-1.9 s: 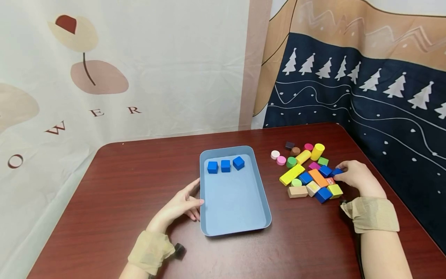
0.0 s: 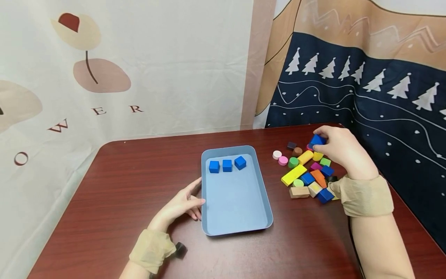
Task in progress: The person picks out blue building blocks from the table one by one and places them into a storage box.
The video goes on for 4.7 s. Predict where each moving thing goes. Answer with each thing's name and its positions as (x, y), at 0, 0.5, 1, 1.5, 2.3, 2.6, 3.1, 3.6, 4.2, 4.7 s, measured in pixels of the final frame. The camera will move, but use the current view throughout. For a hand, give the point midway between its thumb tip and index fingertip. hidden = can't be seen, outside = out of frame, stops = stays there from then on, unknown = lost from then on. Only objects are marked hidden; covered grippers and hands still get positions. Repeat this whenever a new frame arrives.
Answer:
blue cube block: (317, 143) (288, 142) (265, 145) (240, 155) (218, 171) (215, 177) (216, 181) stops
right hand: (308, 140) (280, 141) (255, 145) (229, 156) (207, 171) (205, 177) (205, 181) stops

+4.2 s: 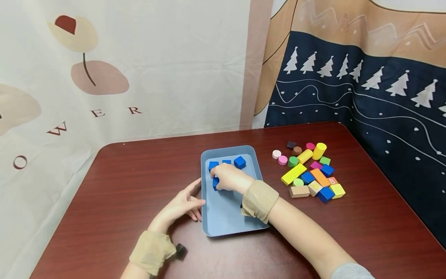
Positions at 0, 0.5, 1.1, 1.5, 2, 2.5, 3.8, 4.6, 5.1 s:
right hand: (206, 183) (206, 182) (209, 171) (225, 163) (262, 155) (298, 149) (320, 167) (320, 169) (321, 163)

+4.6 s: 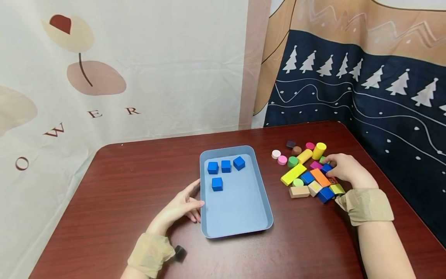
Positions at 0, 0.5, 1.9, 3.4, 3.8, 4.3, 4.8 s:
blue cube block: (327, 169) (327, 164) (280, 149) (232, 174) (233, 177) stops
right hand: (320, 169) (321, 163) (272, 148) (224, 174) stops

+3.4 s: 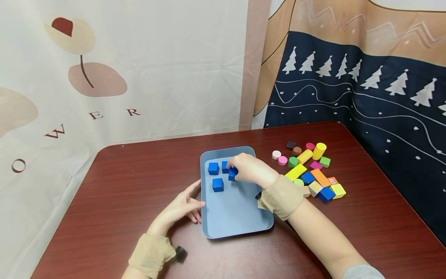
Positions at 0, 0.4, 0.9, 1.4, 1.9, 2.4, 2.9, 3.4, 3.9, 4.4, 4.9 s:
right hand: (224, 175) (225, 178) (226, 178) (226, 177) (231, 168) (245, 158) (273, 152) (297, 161) (300, 172) (297, 178) (298, 179)

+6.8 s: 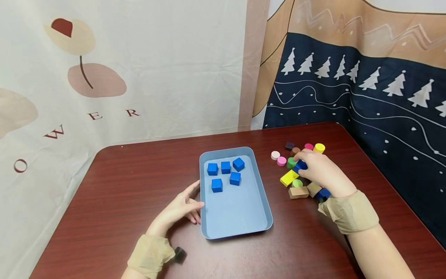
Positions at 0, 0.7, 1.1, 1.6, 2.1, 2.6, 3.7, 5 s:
blue cube block: (300, 167) (287, 163) (272, 166) (255, 170) (238, 177) (227, 183) (219, 199) (219, 204)
right hand: (292, 167) (278, 163) (263, 166) (245, 171) (227, 180) (215, 187) (208, 201) (210, 206)

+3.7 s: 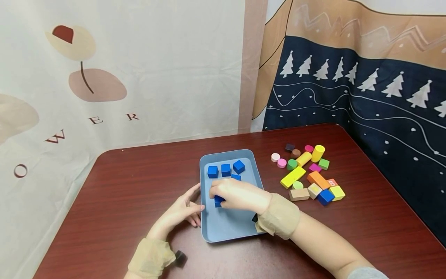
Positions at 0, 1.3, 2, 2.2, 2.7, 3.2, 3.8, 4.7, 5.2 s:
right hand: (208, 203) (210, 208) (209, 208) (208, 209) (208, 200) (220, 188) (255, 174) (305, 171) (314, 181)

